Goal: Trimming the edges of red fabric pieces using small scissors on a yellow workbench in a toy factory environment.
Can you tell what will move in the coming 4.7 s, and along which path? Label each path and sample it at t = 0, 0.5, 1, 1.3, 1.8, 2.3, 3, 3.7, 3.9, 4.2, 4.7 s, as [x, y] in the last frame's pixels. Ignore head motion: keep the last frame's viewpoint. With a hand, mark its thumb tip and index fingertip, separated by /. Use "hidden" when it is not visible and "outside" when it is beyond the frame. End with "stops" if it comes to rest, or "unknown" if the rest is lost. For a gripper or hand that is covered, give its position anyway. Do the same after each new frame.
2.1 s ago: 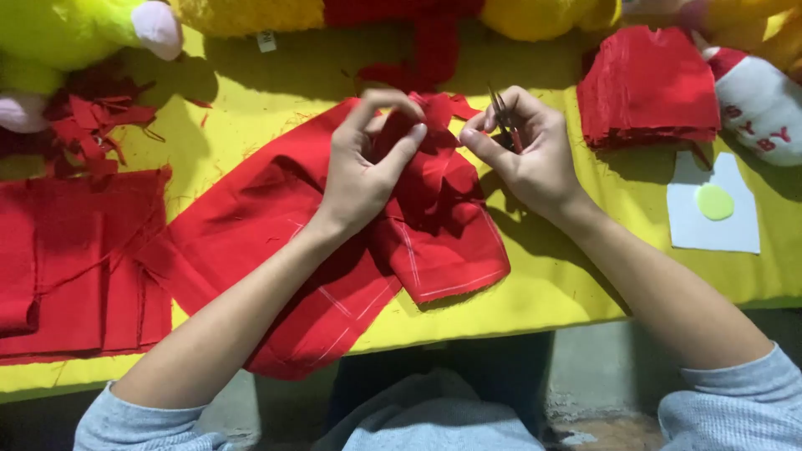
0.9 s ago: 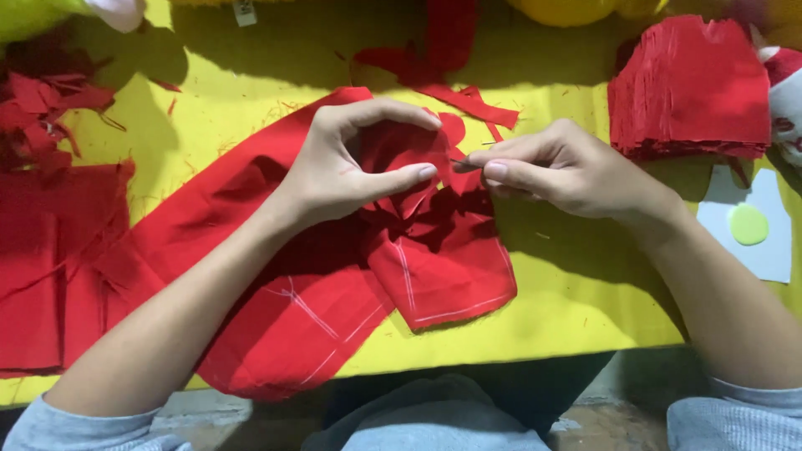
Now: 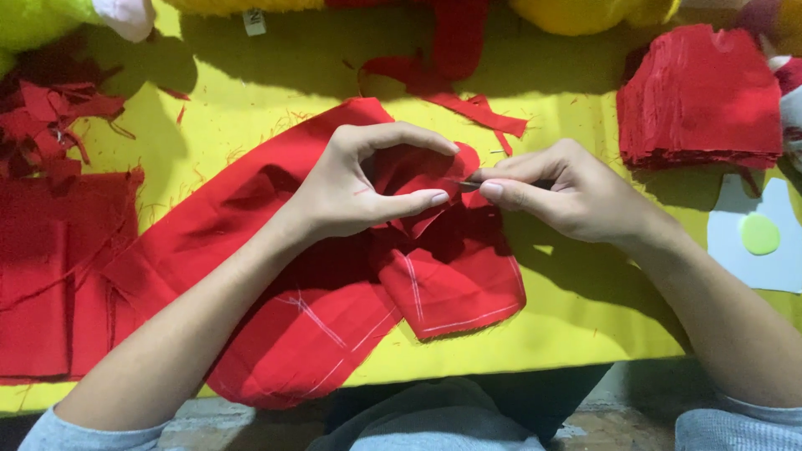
left hand: [443, 200]/[449, 150] [447, 203]/[453, 153] [445, 204]/[453, 154] [444, 205]/[453, 153] [449, 206]/[458, 154] [449, 206]/[458, 152] [450, 207]/[461, 150] [452, 206]/[465, 146] [452, 207]/[465, 145] [452, 206]/[466, 146] [451, 200]/[462, 140]
right hand: [482, 191]/[481, 217] [483, 192]/[471, 214] [481, 196]/[480, 221] [481, 195]/[483, 222] [477, 193]/[497, 224] [477, 195]/[487, 223] [476, 193]/[469, 212] [476, 197]/[507, 231] [476, 196]/[507, 230] [475, 192]/[505, 224] [480, 187]/[494, 218]

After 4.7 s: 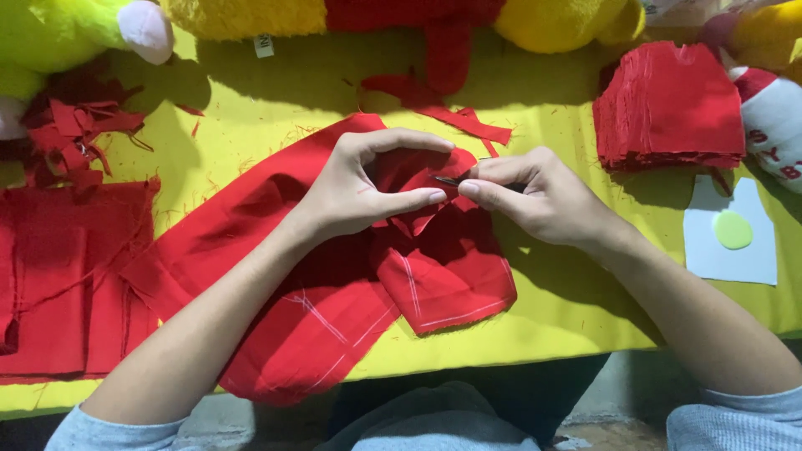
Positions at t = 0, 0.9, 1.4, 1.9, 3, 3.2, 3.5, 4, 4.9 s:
small thread snips: [471, 184] [497, 145] [481, 158] [481, 163] [477, 165] stops
left hand: [442, 198]/[450, 144] [412, 143]/[424, 92] [429, 154]/[430, 112] [433, 165]/[433, 124] [440, 168]/[440, 125] [444, 167]/[444, 123] [445, 167]/[444, 124] [445, 167]/[439, 117] [450, 172]/[434, 104]
right hand: [469, 188]/[483, 217] [494, 147]/[472, 145] [474, 164]/[462, 138] [474, 169]/[458, 146] [472, 171]/[455, 152] [472, 168]/[457, 148] [469, 167]/[451, 147] [469, 167]/[454, 152] [463, 167]/[447, 155]

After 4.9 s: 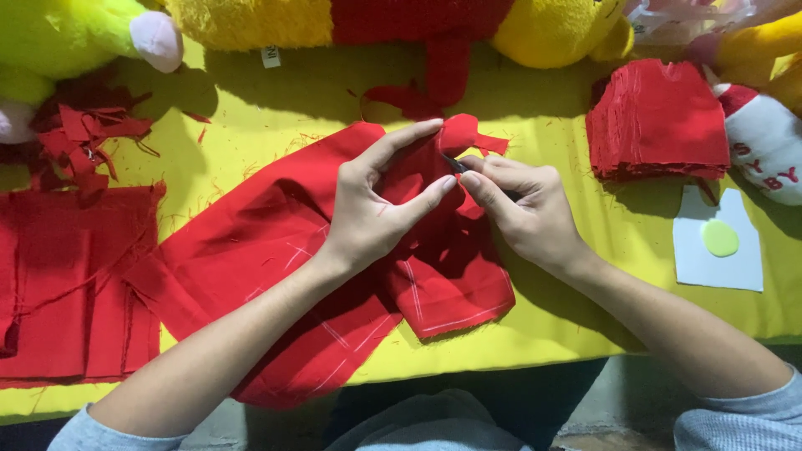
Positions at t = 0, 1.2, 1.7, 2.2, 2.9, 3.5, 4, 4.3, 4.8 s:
small thread snips: [474, 175] [506, 154] [501, 148] [485, 184] [475, 186] [472, 187] stops
vest-shaped red fabric cutout: [421, 173] [437, 170] [446, 177] [434, 161] [445, 174] [444, 188] stops
left hand: [452, 181]/[438, 116] [433, 159]/[414, 99] [439, 170]/[438, 155] [444, 175]/[436, 144] [454, 195]/[450, 150] [461, 198]/[459, 141] [456, 206]/[460, 144] stops
right hand: [465, 176]/[448, 165] [472, 167]/[469, 143] [476, 171]/[489, 143] [469, 190]/[471, 167] [470, 187]/[460, 174] [474, 186]/[453, 195] [479, 190]/[467, 215] [479, 192]/[470, 218] [478, 193]/[473, 221]

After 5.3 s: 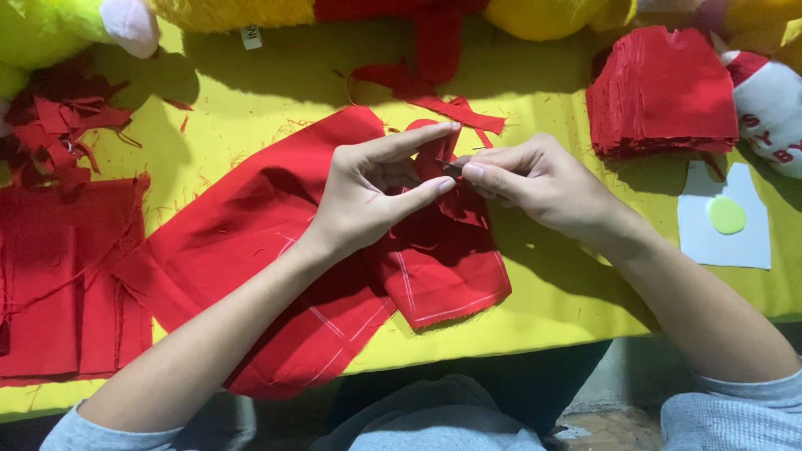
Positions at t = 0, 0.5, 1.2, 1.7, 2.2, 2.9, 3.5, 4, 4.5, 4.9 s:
small thread snips: [461, 170] [459, 167] [461, 165] [460, 166] [459, 165] [499, 117] [456, 131] [430, 114] [441, 74] [441, 70]
vest-shaped red fabric cutout: [441, 169] [439, 166] [439, 161] [441, 172] [441, 172] [442, 175] [392, 145] [385, 134] [403, 119] [368, 115]
left hand: [455, 187]/[448, 119] [451, 184]/[443, 120] [450, 179]/[434, 111] [457, 188]/[449, 114] [458, 186]/[449, 114] [453, 183]/[445, 110] [356, 130]/[382, 103] [362, 128]/[335, 95] [358, 118]/[326, 84] [310, 100]/[314, 121]
right hand: [472, 174]/[453, 186] [464, 173]/[440, 162] [468, 165]/[444, 159] [468, 170]/[446, 162] [467, 168]/[446, 161] [507, 121]/[479, 131] [436, 136]/[431, 109] [411, 124]/[396, 90] [412, 77]/[414, 74] [422, 82]/[441, 109]

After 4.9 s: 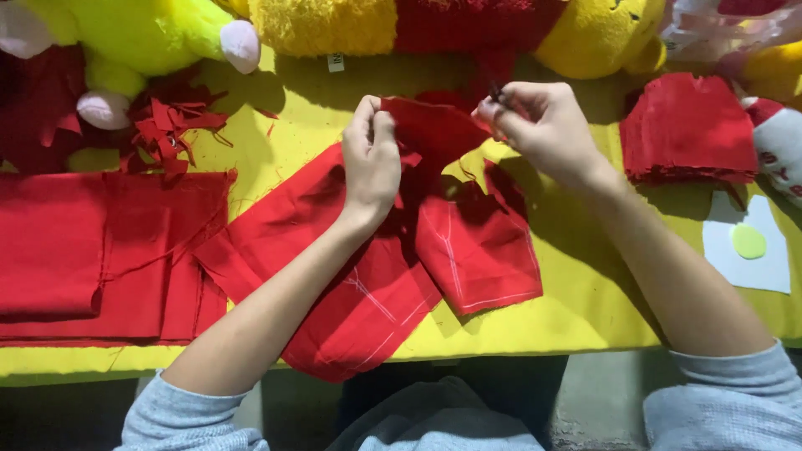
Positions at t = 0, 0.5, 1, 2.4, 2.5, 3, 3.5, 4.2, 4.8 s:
small thread snips: [499, 98] [470, 140] [404, 60] [508, 169] stops
vest-shaped red fabric cutout: [432, 132] [418, 151] [437, 175] [475, 210] stops
small oval red fabric scrap: hidden hidden [323, 109] [305, 122] stops
left hand: [384, 116]/[387, 133] [393, 111]/[400, 113] [427, 116]/[428, 119] [487, 161]/[490, 150] [492, 163]/[494, 153] [492, 165]/[491, 156] [491, 164]/[491, 152] [496, 167]/[496, 157] [498, 167]/[499, 156]
right hand: [480, 107]/[496, 131] [468, 143]/[456, 126] [396, 72]/[381, 32] [513, 171]/[495, 159] stops

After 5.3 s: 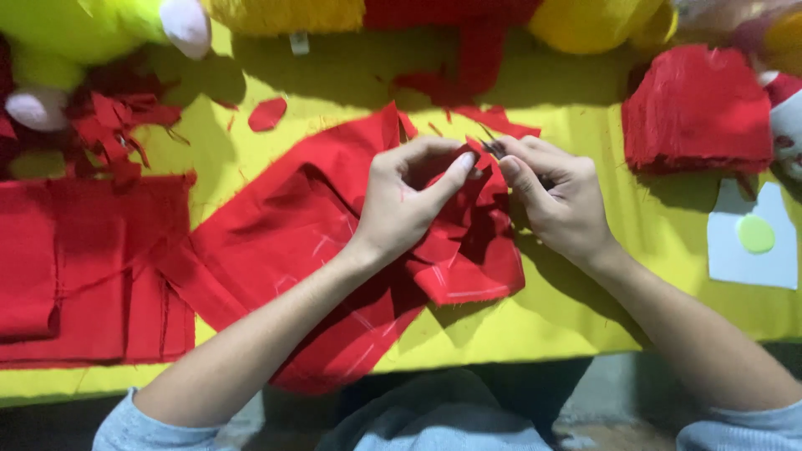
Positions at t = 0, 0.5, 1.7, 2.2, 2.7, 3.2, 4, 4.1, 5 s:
small thread snips: [499, 150] [559, 159] [559, 159] [559, 159] [559, 159] [508, 113] [526, 118] stops
vest-shaped red fabric cutout: [466, 203] [509, 168] [716, 102] [703, 107] stops
long thin red fabric strip: [471, 111] [471, 111] [471, 111] [471, 111] [471, 111] [445, 112] [424, 102] [423, 100] [291, 116]
left hand: [479, 159]/[479, 145] [485, 130]/[497, 118] [715, 112]/[717, 80] [740, 122]/[756, 60] [439, 141]/[431, 87] [384, 106]/[397, 103] [389, 121]/[402, 87] [397, 119]/[397, 110] [328, 98]/[330, 82]
right hand: [505, 156]/[489, 140] [634, 112]/[560, 85] [766, 81]/[770, 82] [794, 82]/[800, 60] [489, 166]/[505, 110] [511, 100]/[511, 97] [494, 126]/[492, 108] [495, 124]/[491, 114] [333, 111]/[334, 93]

